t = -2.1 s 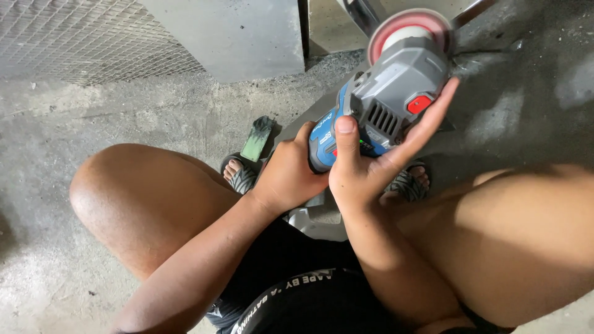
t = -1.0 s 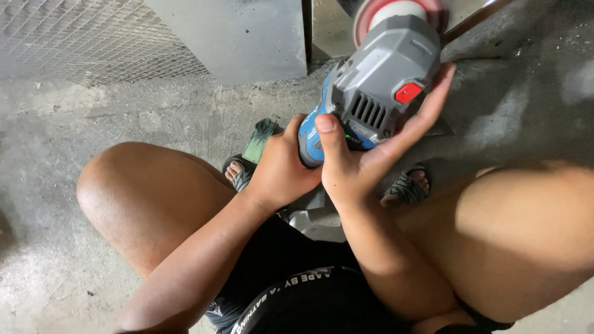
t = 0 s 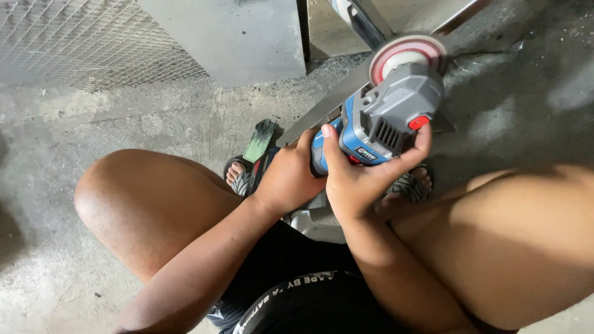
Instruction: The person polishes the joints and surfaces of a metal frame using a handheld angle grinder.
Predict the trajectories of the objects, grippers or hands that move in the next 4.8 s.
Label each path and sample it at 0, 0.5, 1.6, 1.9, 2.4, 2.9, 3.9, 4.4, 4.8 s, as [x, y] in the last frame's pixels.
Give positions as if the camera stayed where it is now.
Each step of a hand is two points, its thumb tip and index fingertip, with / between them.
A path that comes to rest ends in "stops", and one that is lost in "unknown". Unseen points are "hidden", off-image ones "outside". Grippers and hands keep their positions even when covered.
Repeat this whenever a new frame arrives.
blue and grey angle grinder: [373, 122] [377, 128] [361, 120] [359, 116] [373, 124] [377, 120] [372, 121] [369, 119] [373, 114]
left hand: [327, 173]/[319, 132] [331, 177]/[321, 137] [326, 179]/[315, 134] [325, 178]/[314, 135] [336, 185]/[326, 138] [333, 176]/[327, 129] [332, 170]/[324, 124] stops
right hand: [329, 129]/[427, 123] [331, 147]/[376, 125] [383, 134]/[362, 127] [365, 140]/[349, 135] [345, 159]/[344, 131] [315, 142]/[341, 121] [311, 134]/[338, 120] [310, 134]/[331, 120] [313, 130]/[333, 117]

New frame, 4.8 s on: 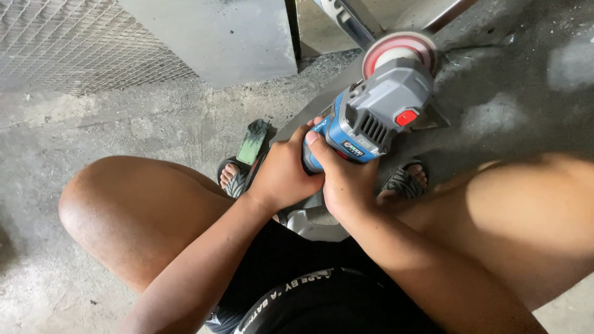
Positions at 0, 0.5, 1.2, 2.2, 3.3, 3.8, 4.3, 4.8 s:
blue and grey angle grinder: [366, 116] [363, 118] [365, 114] [363, 114] [356, 109] [342, 103] [347, 99] [350, 102]
left hand: [327, 171]/[317, 127] [326, 171]/[315, 129] [327, 171]/[317, 130] [328, 170]/[317, 130] [324, 166]/[313, 127] [313, 164]/[299, 129] [311, 161]/[299, 127] [319, 162]/[304, 127]
right hand: [305, 134]/[325, 120] [302, 135]/[326, 120] [303, 133]/[325, 119] [303, 131]/[324, 118] [291, 130]/[314, 115] [273, 130]/[294, 114] [275, 128]/[294, 112] [280, 127]/[302, 111]

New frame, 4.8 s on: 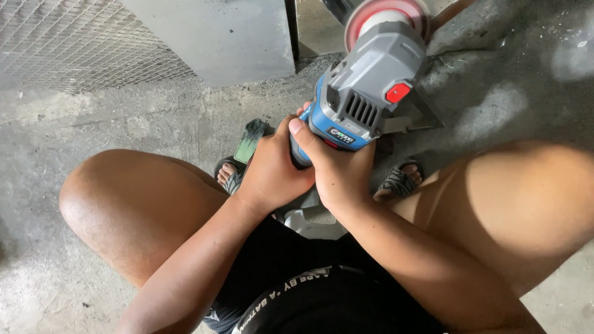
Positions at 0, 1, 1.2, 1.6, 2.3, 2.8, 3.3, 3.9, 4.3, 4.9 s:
blue and grey angle grinder: [356, 96] [348, 96] [350, 95] [343, 92] [363, 100] [373, 106] [374, 111] [376, 107] [376, 103] [377, 116]
left hand: [323, 158]/[308, 122] [317, 160]/[304, 125] [320, 160]/[307, 127] [322, 158]/[306, 126] [329, 166]/[313, 132] [335, 170]/[321, 129] [337, 170]/[325, 131] [336, 174]/[324, 133] [336, 173]/[322, 131] [338, 178]/[326, 134]
right hand: [285, 121]/[308, 105] [279, 124]/[306, 105] [281, 125]/[307, 107] [273, 120]/[297, 102] [298, 125]/[328, 105] [312, 134]/[341, 110] [337, 123]/[360, 103] [341, 123]/[360, 105] [334, 117]/[360, 97] [344, 126]/[369, 104]

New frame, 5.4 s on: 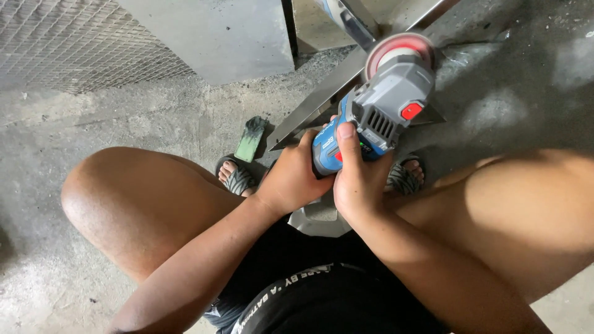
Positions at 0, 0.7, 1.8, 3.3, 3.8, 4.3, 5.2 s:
blue and grey angle grinder: [373, 112] [372, 108] [373, 108] [368, 107] [363, 97] [356, 91] [361, 91]
left hand: [337, 174]/[323, 133] [334, 171]/[320, 130] [337, 170]/[323, 131] [333, 170]/[319, 130] [331, 165]/[314, 124] stops
right hand: [338, 123]/[364, 105] [338, 121]/[367, 99] [340, 117]/[363, 99] [333, 120]/[363, 102] [325, 117]/[356, 93] [313, 114]/[346, 85] [316, 111]/[342, 85]

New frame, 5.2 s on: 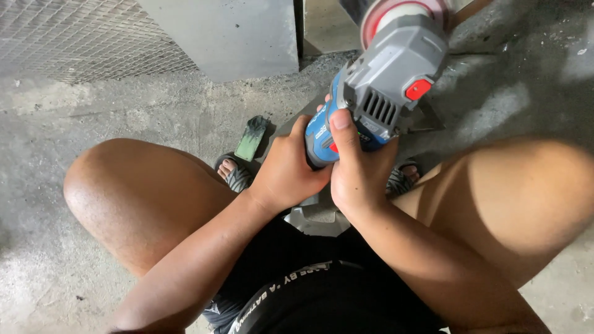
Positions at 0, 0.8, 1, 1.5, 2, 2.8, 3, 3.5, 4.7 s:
blue and grey angle grinder: [372, 95] [374, 114] [373, 112] [373, 102] [368, 98] [371, 99] [371, 103] [378, 111] [374, 109]
left hand: [337, 164]/[320, 125] [333, 175]/[323, 133] [334, 176]/[322, 133] [333, 172]/[319, 128] [335, 169]/[318, 126] [337, 170]/[320, 126] [336, 170]/[321, 126] [341, 173]/[327, 129] [338, 166]/[323, 126]
right hand: [330, 112]/[355, 88] [327, 127]/[362, 102] [328, 124]/[362, 99] [325, 117]/[358, 91] [334, 126]/[341, 99] [324, 118]/[365, 88] [326, 122]/[366, 93] [343, 125]/[376, 101] [343, 117]/[371, 92]

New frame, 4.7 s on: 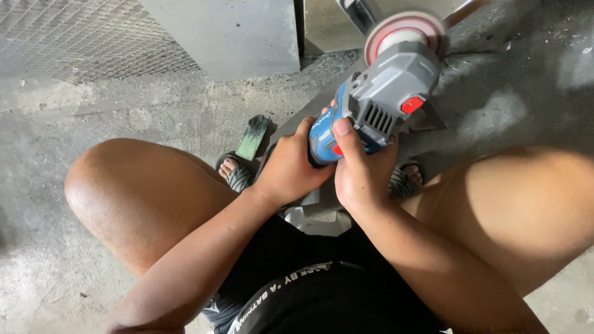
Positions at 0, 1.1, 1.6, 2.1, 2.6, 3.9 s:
blue and grey angle grinder: [370, 106] [378, 124] [377, 119] stops
left hand: [336, 163]/[320, 123] [331, 176]/[322, 139] [329, 173]/[322, 136] [329, 170]/[320, 131] [327, 169]/[319, 132] [328, 171]/[316, 139]
right hand: [339, 114]/[366, 88] [333, 135]/[436, 116] [332, 131]/[438, 110] [326, 130]/[437, 107] [322, 131]/[433, 104] [326, 129]/[436, 106]

